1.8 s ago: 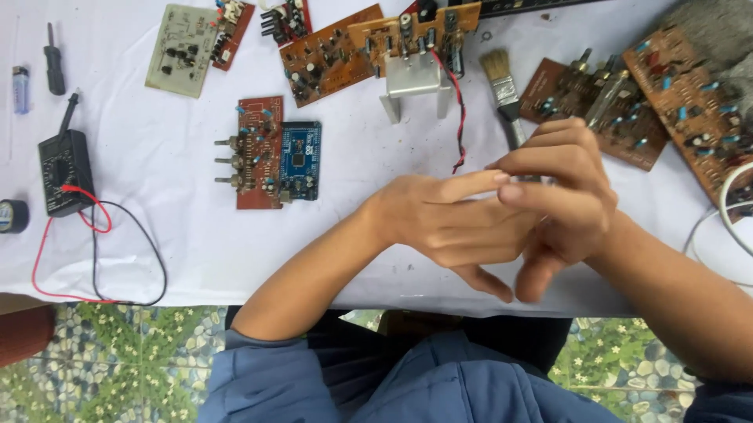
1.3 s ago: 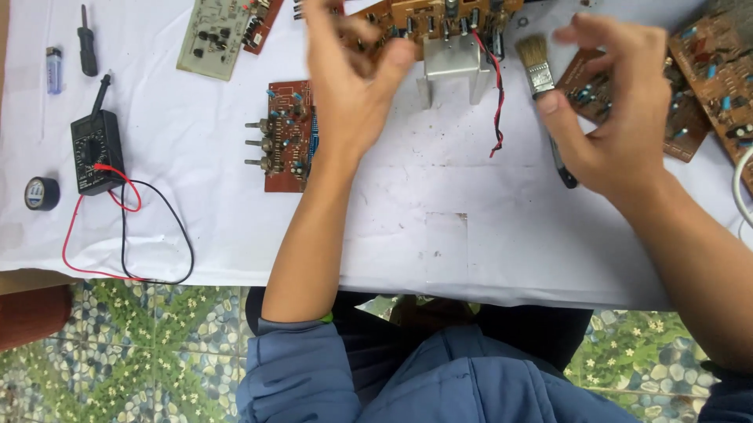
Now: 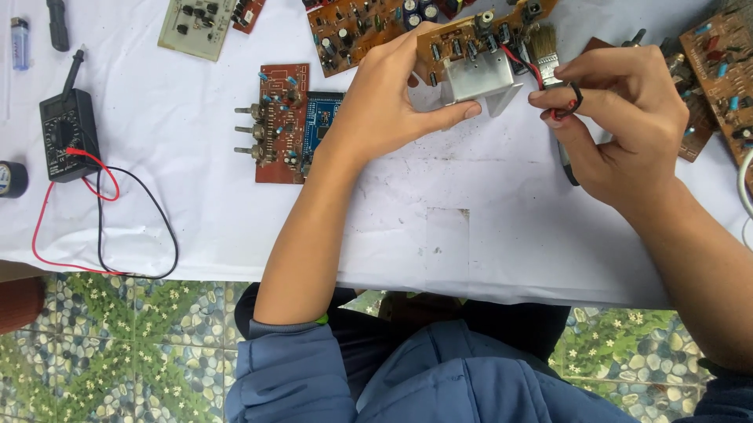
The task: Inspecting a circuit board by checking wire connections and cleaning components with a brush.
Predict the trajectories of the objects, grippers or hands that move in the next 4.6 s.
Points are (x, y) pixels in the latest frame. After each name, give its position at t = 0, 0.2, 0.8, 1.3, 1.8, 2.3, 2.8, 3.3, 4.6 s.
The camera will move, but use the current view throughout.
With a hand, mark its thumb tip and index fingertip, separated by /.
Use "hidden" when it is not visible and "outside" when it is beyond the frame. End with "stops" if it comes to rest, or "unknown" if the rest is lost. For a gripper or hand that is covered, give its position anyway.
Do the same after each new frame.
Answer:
brown circuit board with aluminium heatsink and red-black wires: (480, 59) (479, 59) (491, 65) (499, 75) (508, 85) stops
left hand: (477, 108)/(457, 30) (479, 108)/(454, 31) (485, 119)/(466, 39) (497, 126)/(481, 57) (504, 130)/(490, 70) stops
right hand: (562, 95)/(540, 100) (550, 100)/(541, 96) (575, 92)/(587, 104) (581, 95)/(579, 122) (559, 103)/(574, 137) (549, 109)/(562, 141) (555, 107)/(566, 140) (578, 95)/(596, 134) (578, 100)/(578, 139)

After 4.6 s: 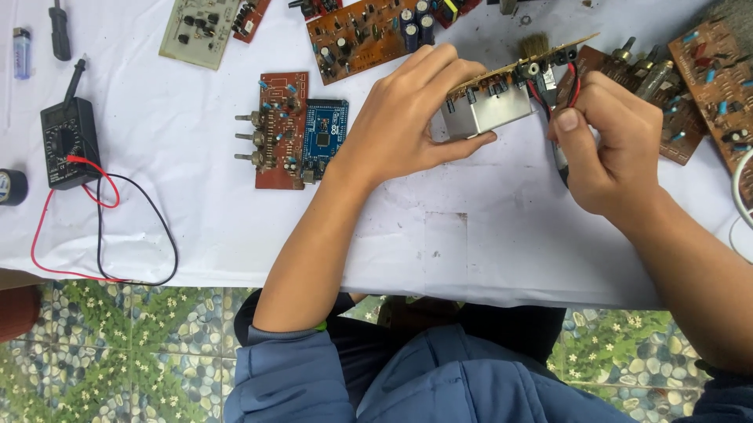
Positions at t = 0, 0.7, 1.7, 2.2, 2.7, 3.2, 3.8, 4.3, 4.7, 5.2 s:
right hand: (571, 105)/(572, 143) (565, 96)/(579, 130) (546, 112)/(560, 143) (546, 105)/(569, 137) (555, 93)/(590, 138) (589, 84)/(582, 124) (574, 81)/(592, 95) (588, 73)/(603, 92) (583, 85)/(598, 107) (583, 85)/(599, 97)

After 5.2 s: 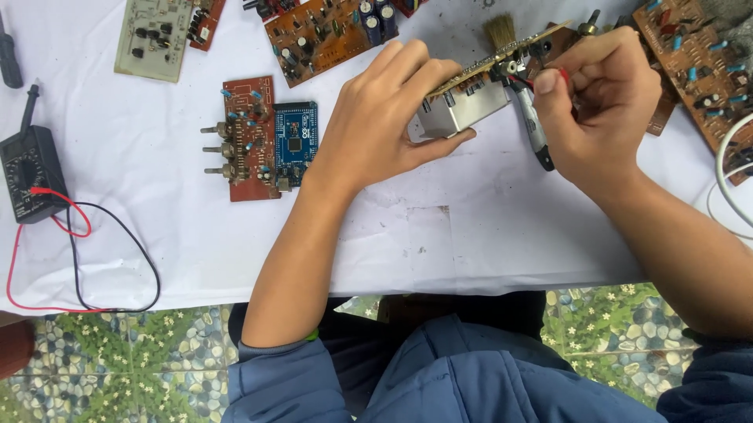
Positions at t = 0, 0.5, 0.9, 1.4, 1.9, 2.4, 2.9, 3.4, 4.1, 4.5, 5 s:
brown circuit board with aluminium heatsink and red-black wires: (480, 82) (486, 81) (486, 78) (485, 82) (489, 83) (480, 85) (487, 92) (488, 85) (488, 96) stops
left hand: (475, 123)/(453, 74) (483, 123)/(454, 84) (487, 120)/(454, 78) (481, 126)/(455, 80) (493, 130)/(457, 94) (488, 135)/(459, 97) (492, 141)/(464, 95) (496, 134)/(464, 87) (492, 142)/(460, 105) stops
right hand: (548, 68)/(565, 78) (553, 52)/(575, 64) (557, 52)/(580, 67) (538, 59)/(556, 65) (549, 47)/(563, 57) (547, 46)/(560, 61) (564, 41)/(575, 55) (553, 45)/(565, 63) (559, 49)/(571, 67) (566, 44)/(576, 61) (566, 45)/(580, 57)

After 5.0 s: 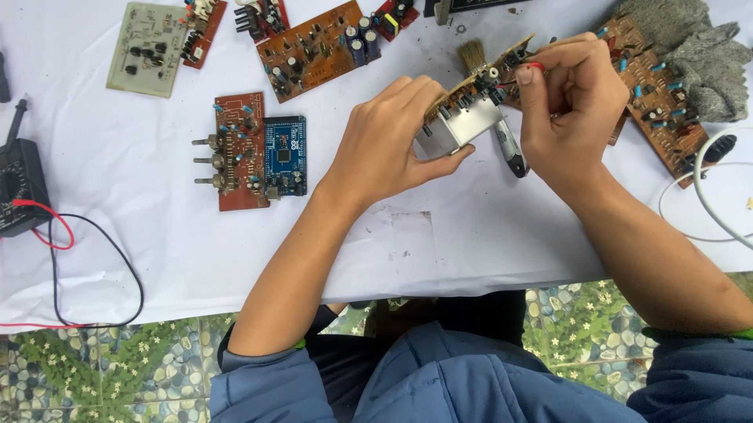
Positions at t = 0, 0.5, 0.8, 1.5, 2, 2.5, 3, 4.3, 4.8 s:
brown circuit board with aluminium heatsink and red-black wires: (468, 105) (468, 98) (466, 104) (464, 93) (454, 87) (454, 90) (456, 92) (465, 99) (472, 103)
left hand: (472, 147)/(438, 117) (469, 138)/(437, 106) (470, 144)/(438, 113) (468, 138)/(437, 96) (460, 130)/(428, 83) (457, 133)/(422, 92) (459, 132)/(424, 95) (470, 138)/(429, 108) (478, 140)/(437, 107)
right hand: (529, 61)/(541, 71) (527, 57)/(539, 80) (523, 64)/(533, 90) (574, 49)/(582, 66) (617, 37)/(607, 45) (532, 69)/(547, 56) (542, 59)/(529, 56) (523, 59)/(536, 55) (536, 60)/(533, 50)

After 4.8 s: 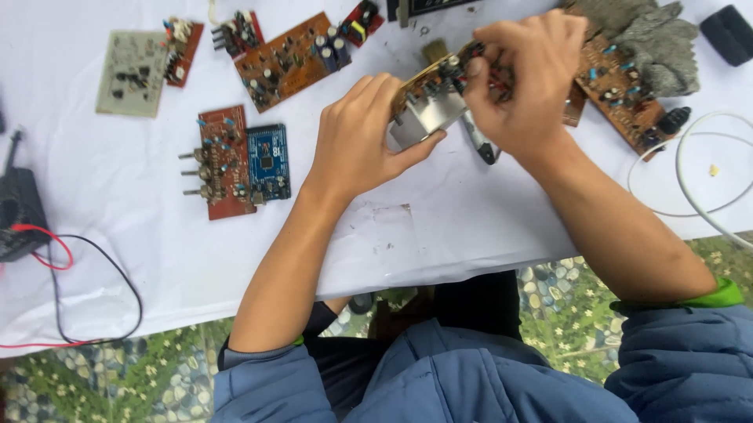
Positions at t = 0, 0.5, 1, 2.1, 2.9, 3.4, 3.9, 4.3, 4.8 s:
brown circuit board with aluminium heatsink and red-black wires: (432, 96) (446, 99) (442, 99) (430, 111) (440, 103) (440, 106) (439, 92) (428, 81) (426, 73)
left hand: (443, 131)/(402, 103) (448, 137)/(413, 107) (445, 132)/(409, 102) (445, 142)/(408, 117) (454, 138)/(410, 110) (451, 144)/(412, 122) (452, 129)/(415, 101) (444, 120)/(399, 95) (425, 117)/(379, 76)
right hand: (484, 51)/(480, 42) (477, 61)/(490, 55) (489, 50)/(499, 48) (486, 60)/(487, 67) (495, 53)/(512, 44) (491, 60)/(498, 44) (489, 57)/(497, 57) (479, 56)/(487, 60) (488, 59)/(500, 60)

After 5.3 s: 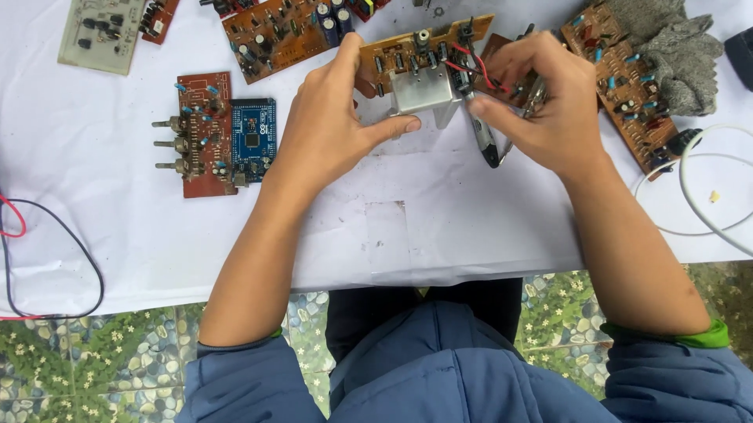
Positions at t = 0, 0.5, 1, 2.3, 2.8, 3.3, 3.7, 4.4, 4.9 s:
right hand: (470, 96)/(498, 75) (448, 116)/(483, 126) (452, 122)/(491, 116) (629, 34)/(590, 64) (482, 91)/(495, 90) (508, 43)/(516, 71) (511, 71)/(510, 47) (483, 63)/(491, 79) (479, 71)/(496, 91)

